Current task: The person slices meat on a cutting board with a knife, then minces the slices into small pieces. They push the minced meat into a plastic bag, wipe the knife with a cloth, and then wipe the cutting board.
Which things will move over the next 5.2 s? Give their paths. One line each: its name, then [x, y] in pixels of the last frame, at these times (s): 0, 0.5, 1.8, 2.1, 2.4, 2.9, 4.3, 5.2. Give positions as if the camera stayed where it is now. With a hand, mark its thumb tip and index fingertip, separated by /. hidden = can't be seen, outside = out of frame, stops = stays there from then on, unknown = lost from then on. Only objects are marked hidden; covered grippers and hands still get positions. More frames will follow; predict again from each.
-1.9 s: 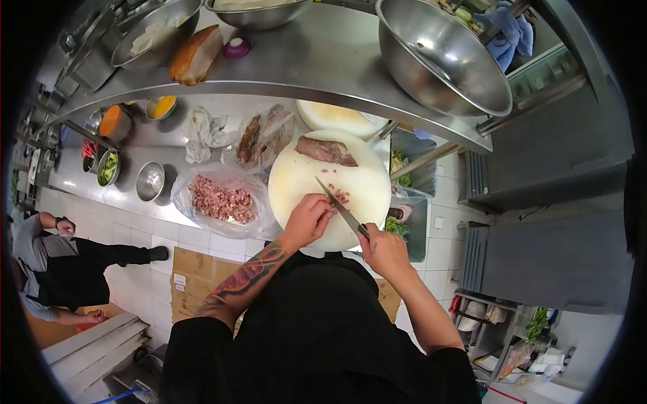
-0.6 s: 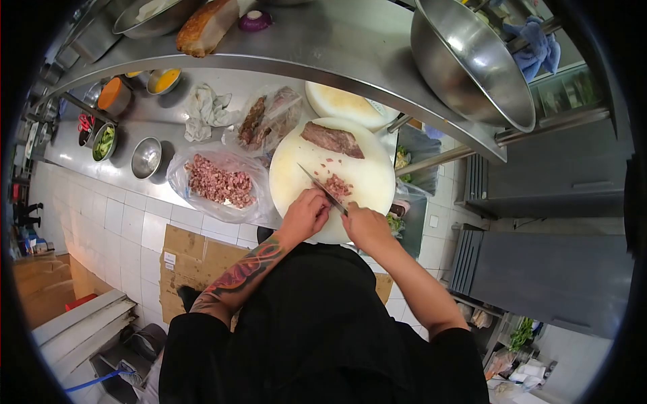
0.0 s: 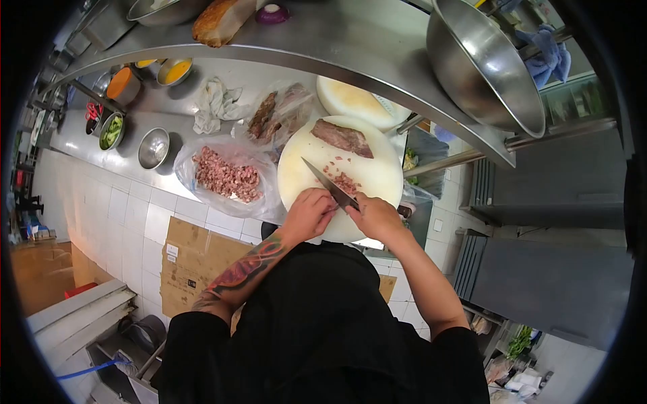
kitchen knife with dark handle: [334, 189] [335, 201] [334, 206] [326, 201] [316, 201] [318, 202] [352, 208] [300, 199]
small heap of diced meat: [345, 184] [339, 187] [336, 187] [336, 187] [335, 189] [335, 189] [341, 191] [216, 170]
left hand: [329, 210]/[331, 201] [327, 211]/[329, 203] [320, 212]/[323, 207] [318, 212]/[322, 209] [313, 215]/[319, 211] [311, 218]/[315, 215] [342, 199]/[349, 169] [216, 157]/[209, 148]
right hand: [350, 207]/[361, 205] [352, 224]/[363, 222] [352, 225]/[363, 221] [344, 219]/[354, 213] [336, 221]/[345, 214] [336, 221]/[346, 215] [346, 223]/[347, 230] [308, 219]/[315, 211]

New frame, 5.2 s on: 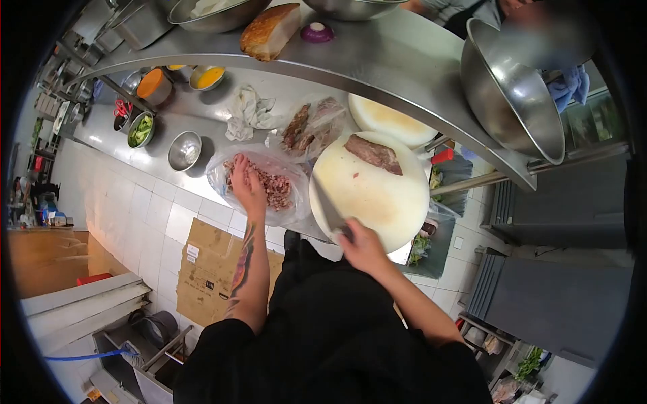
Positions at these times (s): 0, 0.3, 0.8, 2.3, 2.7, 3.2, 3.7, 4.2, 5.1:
kitchen knife with dark handle: [332, 212] [395, 231] [390, 225] [422, 237] [408, 232] [418, 227] [387, 226] [364, 238] [365, 217]
left hand: [249, 165]/[242, 155] [295, 163]/[297, 155] [347, 178]/[355, 173] [236, 215]/[238, 211] [223, 304]/[221, 299] [224, 285]/[224, 283] [209, 294]/[208, 291] [228, 303]/[228, 302] [264, 346]/[263, 344]
right hand: [338, 231]/[345, 224] [395, 248]/[392, 249] [393, 247]/[391, 247] [430, 248]/[436, 233] [417, 242]/[421, 226] [413, 234]/[421, 221] [389, 237]/[397, 224] [379, 240]/[385, 225] [377, 219]/[376, 201]

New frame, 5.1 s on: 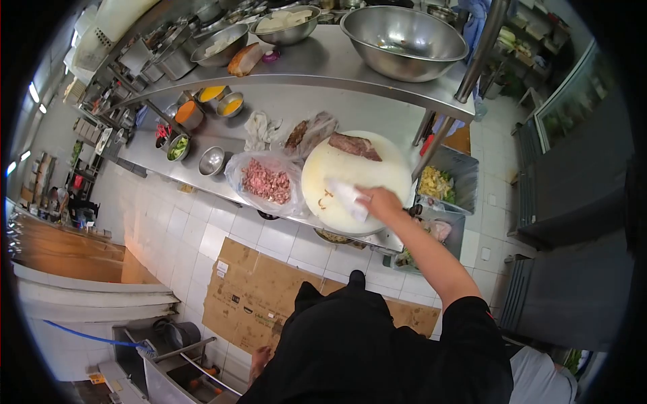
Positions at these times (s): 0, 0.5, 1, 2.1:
kitchen knife with dark handle: [349, 199] [289, 248] [445, 250] [418, 310]
left hand: [269, 342]/[270, 342] [255, 333]/[256, 333] [240, 343]/[243, 344] [233, 287]/[235, 290]
right hand: [360, 199]/[358, 184] [302, 248]/[304, 234] [435, 263]/[434, 256] [418, 313]/[416, 314]

